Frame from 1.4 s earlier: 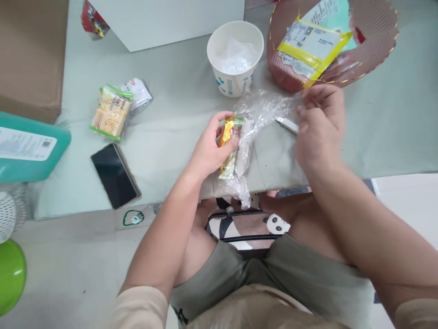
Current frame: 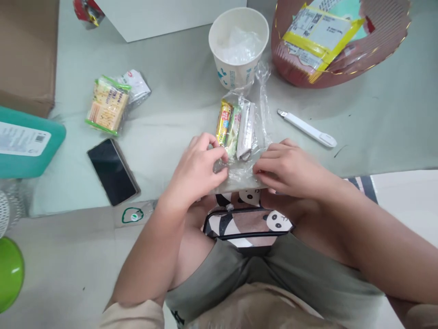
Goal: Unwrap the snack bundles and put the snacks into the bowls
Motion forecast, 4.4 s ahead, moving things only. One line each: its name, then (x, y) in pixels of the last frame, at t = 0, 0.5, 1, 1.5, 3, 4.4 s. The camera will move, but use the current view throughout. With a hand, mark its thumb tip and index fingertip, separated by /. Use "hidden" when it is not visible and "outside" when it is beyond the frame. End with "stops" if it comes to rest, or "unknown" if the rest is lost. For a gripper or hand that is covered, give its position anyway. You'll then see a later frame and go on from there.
bunch of yellow, green and red snack packets: (235, 130) (235, 130) (235, 135) (256, 124) (377, 23) (378, 24)
clear plastic wrap: (248, 128) (236, 132) (230, 123) (217, 143) (231, 139) (230, 134)
left hand: (222, 167)/(225, 166) (189, 159)/(189, 165) (215, 144)/(207, 153) (209, 133)/(217, 149) (190, 135)/(184, 152) unknown
right hand: (258, 173)/(261, 178) (278, 170)/(273, 172) (240, 151)/(240, 134) (239, 145)/(252, 99) outside (280, 108)/(284, 89)

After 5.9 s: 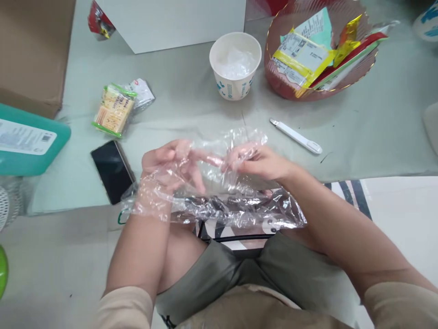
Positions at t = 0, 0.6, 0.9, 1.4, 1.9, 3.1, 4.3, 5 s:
clear plastic wrap: (216, 183) (235, 136) (227, 126) (225, 127) (229, 129) (225, 139) (219, 140) (216, 144)
left hand: (170, 126)/(174, 153) (223, 152)/(225, 151) (171, 124)/(168, 129) (163, 116)/(138, 104) (180, 131)/(171, 118) (166, 117)/(157, 117) (200, 154)/(202, 145) (193, 143)/(196, 135)
right hand: (228, 169)/(230, 170) (271, 108)/(271, 124) (292, 93)/(280, 119) (305, 96)/(306, 95) (277, 122)/(283, 107) (271, 125)/(283, 106) (239, 170)/(239, 163) (239, 167)/(243, 174)

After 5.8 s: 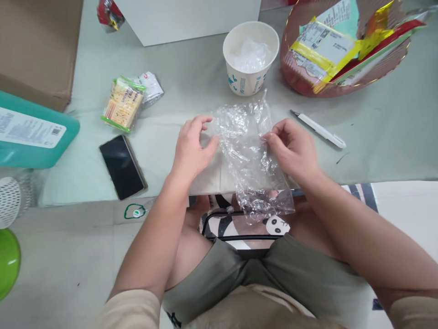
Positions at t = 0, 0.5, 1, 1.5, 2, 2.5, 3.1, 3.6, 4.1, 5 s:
clear plastic wrap: (250, 155) (253, 149) (243, 146) (252, 162) (249, 145) (244, 136) (246, 154) (245, 150) (254, 147) (240, 149)
left hand: (213, 139)/(214, 122) (237, 146)/(226, 112) (217, 140)/(224, 130) (239, 147)/(232, 132) (240, 148)/(234, 134) (234, 150)/(229, 143) (220, 134)/(222, 146) (233, 153)/(227, 131) (250, 147)/(253, 145) (239, 151)/(239, 137)
right hand: (266, 136)/(271, 140) (284, 118)/(268, 119) (263, 141)/(259, 127) (273, 137)/(273, 140) (257, 139)/(260, 140) (254, 144)/(260, 143) (276, 132)/(272, 145) (259, 151)/(260, 126) (252, 145)/(262, 141) (247, 147)/(248, 146)

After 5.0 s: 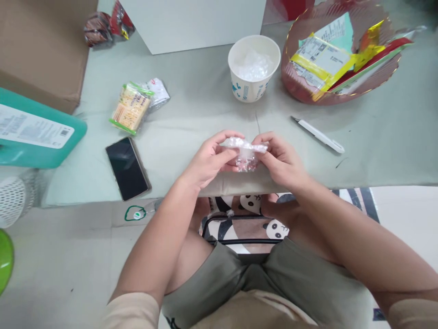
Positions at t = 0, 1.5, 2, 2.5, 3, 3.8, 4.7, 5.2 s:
clear plastic wrap: (244, 152) (233, 67) (244, 66) (255, 66) stops
green-edged cracker packs: (132, 108) (132, 108) (132, 108) (132, 108) (138, 110) (238, 135) (243, 137) (247, 132)
clear plastic wrap: (132, 108) (132, 108) (132, 108) (132, 108) (138, 110) (238, 135) (243, 135) (247, 130)
left hand: (243, 154)/(242, 141) (234, 155)/(235, 159) (231, 154)/(231, 157) (189, 130)/(192, 145) (107, 123)/(133, 157) (247, 134)/(241, 130) unknown
right hand: (251, 151)/(251, 149) (233, 71)/(242, 77) unknown

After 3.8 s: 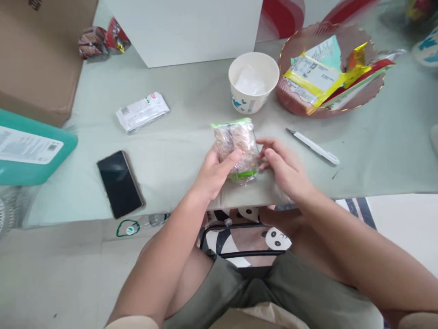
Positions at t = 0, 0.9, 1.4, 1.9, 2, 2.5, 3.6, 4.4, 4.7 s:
green-edged cracker packs: (236, 149) (242, 151) (246, 147) (219, 134) (216, 133) (234, 144) (246, 144) (230, 141) (223, 137)
clear plastic wrap: (236, 149) (242, 149) (246, 145) (219, 132) (216, 131) (234, 142) (246, 142) (231, 138) (223, 135)
white utility knife: (314, 147) (314, 147) (314, 147) (308, 143) (308, 146) (269, 166) (268, 184) (252, 194) (249, 197)
right hand: (261, 150)/(255, 147) (254, 177)/(253, 179) (250, 171)/(267, 165) (304, 148)/(305, 135) (303, 150)/(303, 143) (261, 165)/(258, 170) (260, 153)/(260, 181) (238, 168)/(244, 194) (234, 174)/(241, 198)

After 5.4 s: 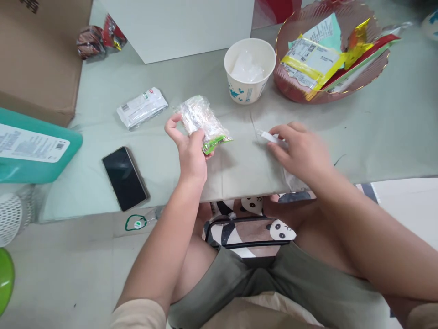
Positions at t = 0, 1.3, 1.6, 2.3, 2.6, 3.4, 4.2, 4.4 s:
green-edged cracker packs: (203, 125) (258, 160) (241, 139) (230, 138) (223, 140) (227, 142) stops
clear plastic wrap: (203, 123) (272, 134) (242, 123) (228, 122) (223, 126) (219, 130) (217, 118) (218, 128)
white utility knife: (279, 143) hidden (300, 140) stops
left hand: (197, 128)/(187, 120) (246, 174)/(260, 150) (236, 150)/(247, 140) (224, 142)/(220, 119) (225, 143)/(220, 123) (221, 154)/(222, 159) (215, 133)/(204, 142) (193, 130)/(184, 142)
right hand: (268, 144)/(268, 139) (300, 109)/(301, 113) (253, 156)/(254, 138) (264, 162)/(258, 170) (264, 163)/(261, 168) (262, 168)/(258, 160) (241, 153)/(238, 146) (255, 151)/(249, 146)

